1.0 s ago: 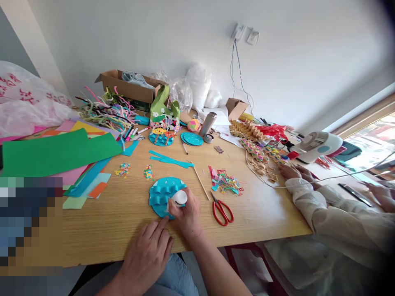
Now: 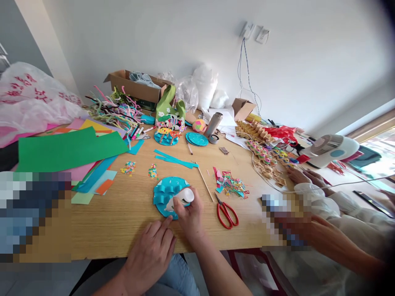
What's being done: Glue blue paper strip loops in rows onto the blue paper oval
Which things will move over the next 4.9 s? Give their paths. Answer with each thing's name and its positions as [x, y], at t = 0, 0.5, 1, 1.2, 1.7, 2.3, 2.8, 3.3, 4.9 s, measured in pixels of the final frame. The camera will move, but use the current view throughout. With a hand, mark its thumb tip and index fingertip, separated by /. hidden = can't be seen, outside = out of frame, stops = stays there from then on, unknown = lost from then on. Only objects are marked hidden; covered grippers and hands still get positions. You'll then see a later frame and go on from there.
white glue bottle: [183, 197] [173, 197] [173, 198] [173, 198] [173, 198] [195, 195] [218, 206] [221, 205] [197, 151]
left hand: [173, 235]/[173, 238] [172, 235]/[173, 239] [171, 235]/[173, 238] [171, 235]/[173, 238] [171, 236]/[173, 236] [173, 235]/[173, 237] [173, 235]/[173, 236] [172, 238]/[174, 239] [153, 173]/[157, 169]
right hand: [175, 196]/[182, 202] [165, 199]/[171, 202] [165, 200]/[171, 202] [166, 200]/[172, 202] [166, 200]/[171, 202] [199, 190]/[197, 194] [228, 200]/[222, 205] [231, 197]/[223, 199] [196, 151]/[200, 153]

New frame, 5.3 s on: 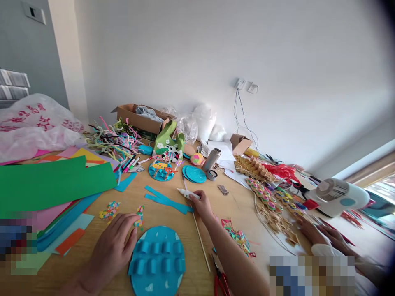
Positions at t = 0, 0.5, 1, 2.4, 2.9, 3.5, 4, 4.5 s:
blue paper strip: [160, 201] [160, 201] [160, 201] [160, 201] [160, 201] [160, 202] [186, 183] [165, 212]
blue paper strip: [164, 198] [164, 198] [164, 198] [168, 191] stops
left hand: [136, 226]/[142, 220] [129, 225]/[137, 217] [118, 228]/[123, 217] [128, 227]/[134, 221] [129, 227]/[134, 222] [129, 226]/[135, 223] [129, 225]/[133, 222] [134, 226]/[133, 219]
right hand: [190, 195]/[195, 194] [188, 195]/[192, 193] [183, 211]/[181, 208] [189, 210]/[183, 211] [184, 201]/[179, 202] [176, 208]/[173, 206] [194, 195]/[195, 197] [183, 223]/[181, 217]

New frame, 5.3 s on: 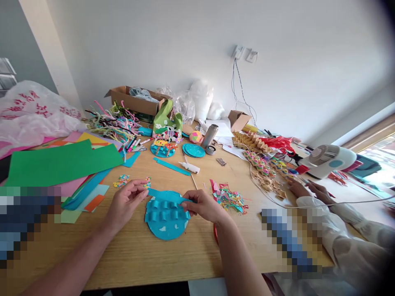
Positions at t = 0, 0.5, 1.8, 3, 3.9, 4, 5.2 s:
blue paper oval with loops: [167, 215] [167, 215] [172, 191] stops
blue paper strip: [168, 197] [165, 195] [191, 171] [165, 174] [162, 176] [162, 177] [162, 183]
left hand: [149, 190]/[148, 183] [150, 191]/[147, 184] [157, 202]/[164, 175] [155, 188]/[156, 182] [149, 185]/[152, 180] [146, 184]/[152, 180] [143, 200]/[157, 197]
right hand: [180, 204]/[183, 208] [175, 204]/[178, 205] [189, 172]/[191, 178] [172, 188]/[177, 194] [170, 192]/[165, 192] [171, 191]/[165, 192] [171, 193]/[167, 195]

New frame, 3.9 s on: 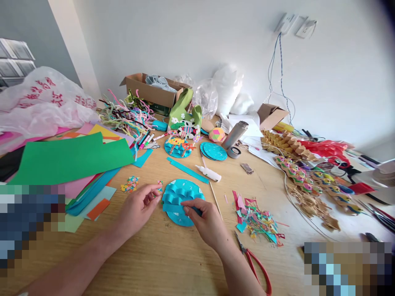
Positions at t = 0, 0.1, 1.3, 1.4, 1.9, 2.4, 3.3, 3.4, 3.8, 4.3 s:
blue paper strip: [177, 202] [178, 203] [178, 209] stops
left hand: [159, 196]/[163, 189] [156, 195]/[163, 190] [152, 212]/[167, 209] [152, 212]/[167, 209] [152, 213]/[168, 209] [153, 213]/[168, 209] [155, 213]/[168, 211] [155, 213]/[168, 211] [155, 213]/[168, 211] [161, 208]/[172, 204]

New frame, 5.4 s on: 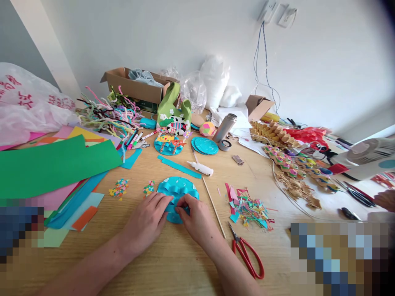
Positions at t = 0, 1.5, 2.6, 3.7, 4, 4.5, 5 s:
blue paper strip: [173, 208] [184, 208] [184, 210] [170, 210] [170, 210] [172, 211] [173, 212]
left hand: [164, 208]/[174, 200] [165, 207]/[169, 209] [169, 209]/[174, 204] [153, 215]/[166, 211] [152, 215]/[164, 215] [153, 222]/[170, 208] [155, 226]/[170, 211]
right hand: [178, 209]/[176, 209] [197, 208]/[194, 203] [192, 206]/[191, 210] [176, 215]/[172, 213] [174, 216]/[171, 215] [174, 217]/[171, 215] [176, 217]/[173, 212]

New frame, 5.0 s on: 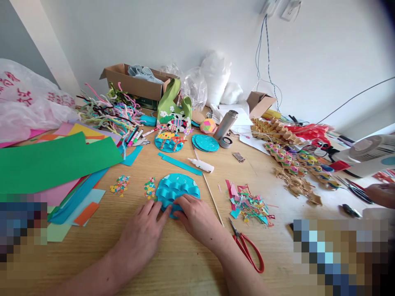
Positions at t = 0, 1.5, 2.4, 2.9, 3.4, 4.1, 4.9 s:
left hand: [156, 222]/[171, 207] [159, 223]/[170, 207] [164, 220]/[172, 206] stops

